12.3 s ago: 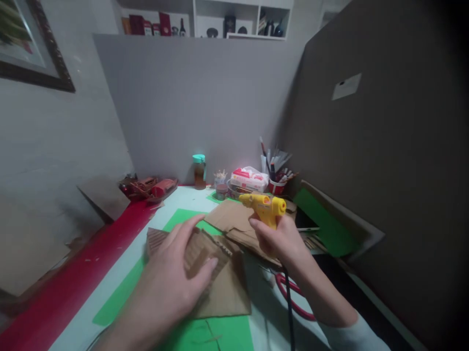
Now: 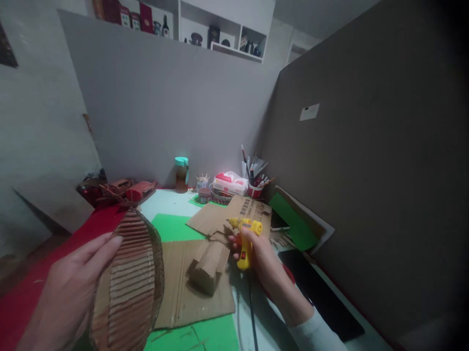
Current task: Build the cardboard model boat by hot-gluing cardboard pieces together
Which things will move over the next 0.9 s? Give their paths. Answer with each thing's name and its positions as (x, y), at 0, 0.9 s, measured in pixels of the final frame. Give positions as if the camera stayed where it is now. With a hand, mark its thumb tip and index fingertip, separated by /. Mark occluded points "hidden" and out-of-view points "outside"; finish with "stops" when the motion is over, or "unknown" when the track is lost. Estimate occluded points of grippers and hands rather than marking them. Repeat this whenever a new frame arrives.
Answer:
yellow hot glue gun: (245, 234) (244, 245)
corrugated cardboard boat hull: (130, 281) (144, 289)
left hand: (122, 235)/(119, 237) (140, 237)/(147, 237)
right hand: (241, 224)/(235, 233) (232, 273)/(195, 260)

